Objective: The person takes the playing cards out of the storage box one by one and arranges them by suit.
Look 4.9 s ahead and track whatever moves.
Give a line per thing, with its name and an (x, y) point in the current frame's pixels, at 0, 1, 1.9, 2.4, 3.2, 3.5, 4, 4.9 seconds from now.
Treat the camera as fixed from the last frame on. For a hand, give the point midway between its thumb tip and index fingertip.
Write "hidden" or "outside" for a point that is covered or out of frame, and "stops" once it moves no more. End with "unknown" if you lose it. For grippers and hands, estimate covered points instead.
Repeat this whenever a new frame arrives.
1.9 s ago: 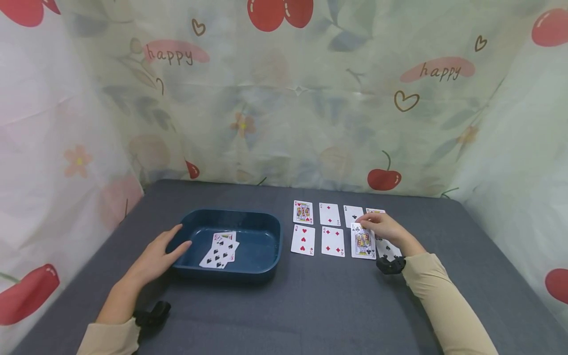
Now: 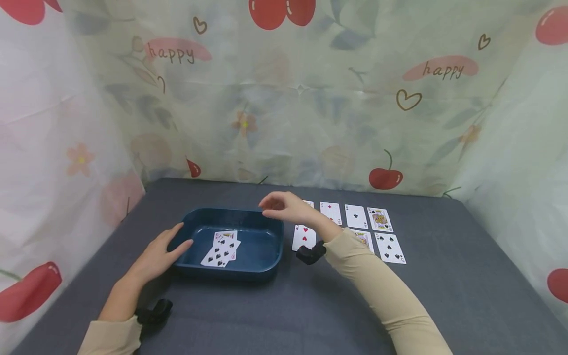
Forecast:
eight of spades card: (220, 251) (220, 251) (219, 251) (216, 250) (227, 240) (237, 233) (255, 226) (304, 219)
right hand: (263, 210) (228, 225) (230, 241) (230, 239) (236, 219) (245, 213) (263, 207) (314, 203)

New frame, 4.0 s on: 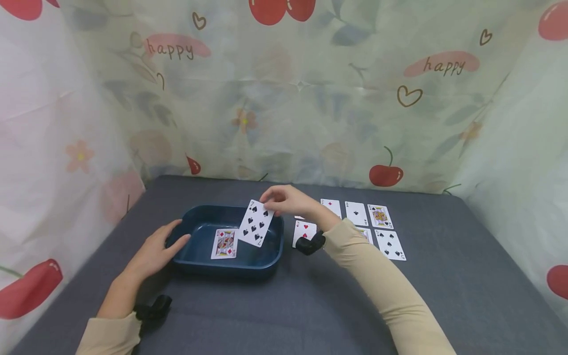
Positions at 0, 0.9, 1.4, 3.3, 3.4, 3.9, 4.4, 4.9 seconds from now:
eight of spades card: (256, 223) (304, 216) (331, 218) (402, 272) (403, 276) (404, 280) stops
right hand: (264, 204) (314, 200) (340, 203) (393, 249) (393, 253) (393, 257) (393, 251) (356, 228)

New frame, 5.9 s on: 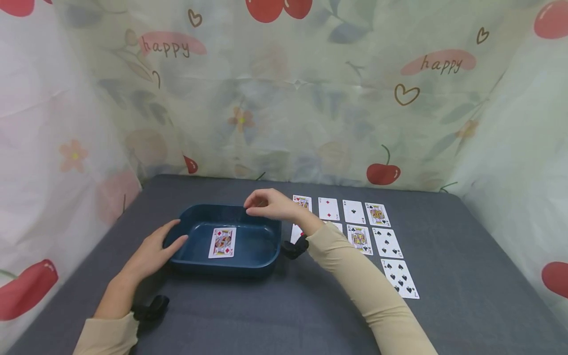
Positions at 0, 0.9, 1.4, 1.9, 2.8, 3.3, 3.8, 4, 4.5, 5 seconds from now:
queen of diamonds card: (223, 243) (223, 243) (222, 242) (224, 248) (234, 233) (251, 222) (275, 218) (285, 218) (303, 222) (318, 229)
right hand: (249, 209) (222, 222) (222, 233) (224, 235) (235, 211) (253, 200) (279, 196) (289, 196) (306, 201) (322, 207)

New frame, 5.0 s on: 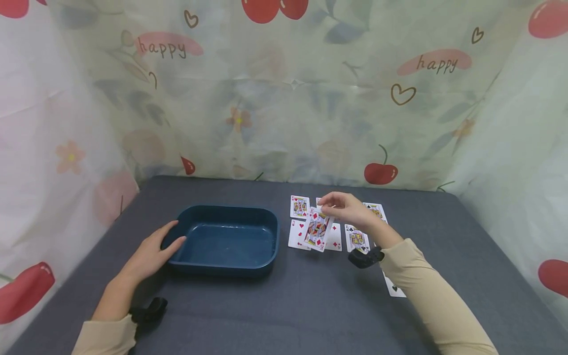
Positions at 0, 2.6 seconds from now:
queen of diamonds card: (316, 229) (332, 271)

